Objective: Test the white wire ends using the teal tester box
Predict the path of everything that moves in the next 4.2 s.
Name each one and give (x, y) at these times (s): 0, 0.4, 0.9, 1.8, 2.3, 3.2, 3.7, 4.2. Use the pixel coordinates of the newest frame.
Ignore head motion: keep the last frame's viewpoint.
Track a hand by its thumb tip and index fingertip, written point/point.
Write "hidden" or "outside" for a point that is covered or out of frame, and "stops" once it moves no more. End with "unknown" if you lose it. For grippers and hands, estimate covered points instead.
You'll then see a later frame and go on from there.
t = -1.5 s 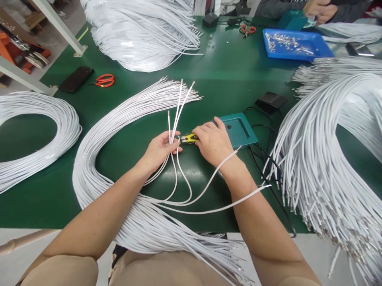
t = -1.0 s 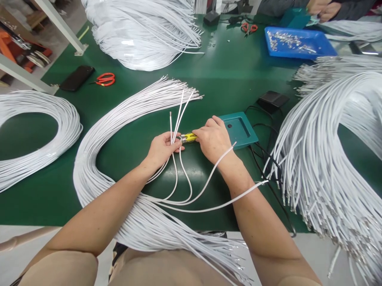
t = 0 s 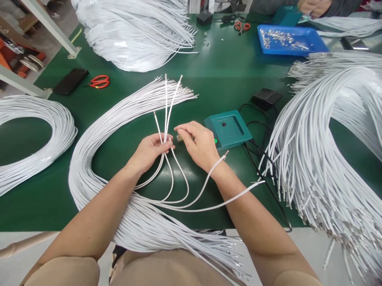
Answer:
handful of white wires: (164, 145) (167, 146) (167, 143) (156, 147) (163, 148) stops
left hand: (174, 143)/(173, 139) (177, 148)/(175, 142) (173, 141)/(176, 140) (160, 130)/(149, 134) (173, 143)/(164, 139) (176, 144)/(163, 143) (175, 143)/(170, 131) (172, 141)/(173, 130)
right hand: (181, 129)/(175, 131) (177, 133)/(176, 138) (180, 123)/(179, 133) (162, 156)/(168, 163) (171, 134)/(172, 138) (173, 129)/(177, 143) (174, 126)/(177, 140) (171, 133)/(173, 140)

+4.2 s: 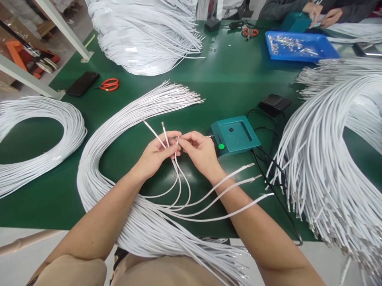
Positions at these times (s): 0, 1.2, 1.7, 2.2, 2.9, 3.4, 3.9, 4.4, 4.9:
handful of white wires: (171, 153) (177, 155) (173, 155) (182, 160) (178, 156) (180, 159) (178, 157) (174, 158) (178, 159)
left hand: (179, 146)/(181, 135) (187, 147)/(183, 139) (181, 147)/(179, 140) (189, 155)/(197, 159) (183, 147)/(180, 144) (187, 151)/(175, 150) (183, 148)/(173, 142) (180, 145)/(182, 138) (183, 148)/(182, 138)
right hand: (179, 138)/(180, 145) (202, 133)/(202, 131) (204, 128)/(202, 122) (182, 138)/(182, 141) (181, 138)/(180, 141) (182, 133)/(184, 147) (184, 133)/(182, 142) (184, 142)/(183, 146) (203, 140)/(197, 141)

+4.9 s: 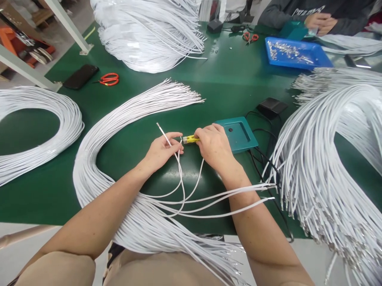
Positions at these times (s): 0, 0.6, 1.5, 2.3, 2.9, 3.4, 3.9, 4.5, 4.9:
handful of white wires: (178, 156) (179, 158) (174, 152) (175, 162) (186, 162) (185, 162) (183, 161) stops
left hand: (183, 145)/(183, 136) (186, 147)/(183, 136) (178, 139)/(179, 136) (178, 143)/(175, 133) (187, 150)/(182, 136) (187, 150)/(178, 131) (184, 149)/(178, 128) (180, 144)/(180, 135) (184, 144)/(180, 134)
right hand: (203, 139)/(197, 139) (203, 137)/(198, 140) (168, 156)/(172, 156) (173, 185)/(185, 189) (180, 141)/(181, 144) (183, 132)/(183, 143) (183, 133)/(186, 144) (184, 138)/(181, 145) (201, 137)/(195, 138)

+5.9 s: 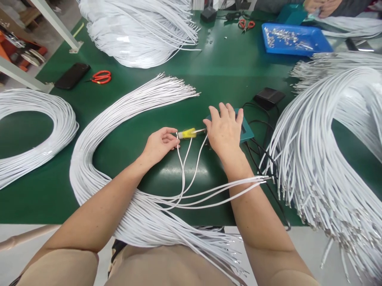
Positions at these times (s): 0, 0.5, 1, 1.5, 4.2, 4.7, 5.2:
U-shaped bundle of white wires: (81, 165) (81, 165) (106, 203) (87, 171) hidden (53, 191) (48, 187)
left hand: (181, 142)/(177, 133) (177, 142)/(174, 139) (123, 127)/(127, 107) (54, 190)/(50, 177) unknown
right hand: (207, 120)/(212, 108) (256, 116)/(256, 107) (141, 207)/(151, 193) (99, 250)/(110, 195) unknown

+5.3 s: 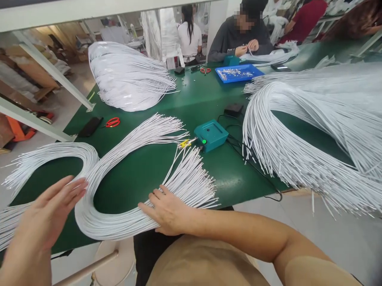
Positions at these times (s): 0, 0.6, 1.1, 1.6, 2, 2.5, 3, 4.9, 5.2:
U-shaped bundle of white wires: (87, 205) (96, 193) (100, 193) (96, 190) (93, 202) (92, 208) (96, 191) (96, 188) (96, 174)
left hand: (69, 188)/(72, 176) (151, 144)/(150, 140) (128, 151)/(127, 146) (126, 221)/(129, 193) (158, 223)/(166, 197) (157, 222)/(175, 192) (147, 186)/(140, 157) (103, 178)/(96, 183) (104, 168)/(95, 166)
right hand: (156, 231)/(143, 203) (148, 231)/(145, 208) (148, 225)/(147, 209) (147, 218)/(145, 213) (167, 218)/(161, 207) (186, 216)/(177, 198) (188, 200)/(172, 191) (191, 168)/(176, 150) (152, 187)/(144, 170)

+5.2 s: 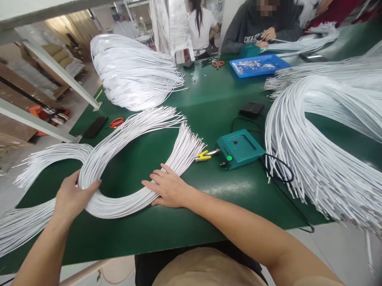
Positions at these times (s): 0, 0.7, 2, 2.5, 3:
U-shaped bundle of white wires: (90, 187) (117, 178) (136, 180) (123, 169) (112, 163)
left hand: (101, 178)/(93, 175) (129, 127)/(118, 135) (162, 125)/(153, 115) unknown
right hand: (151, 203)/(144, 182) (152, 201)/(150, 183) (154, 195)/(152, 180) (154, 194)/(151, 181) (161, 182)/(153, 174)

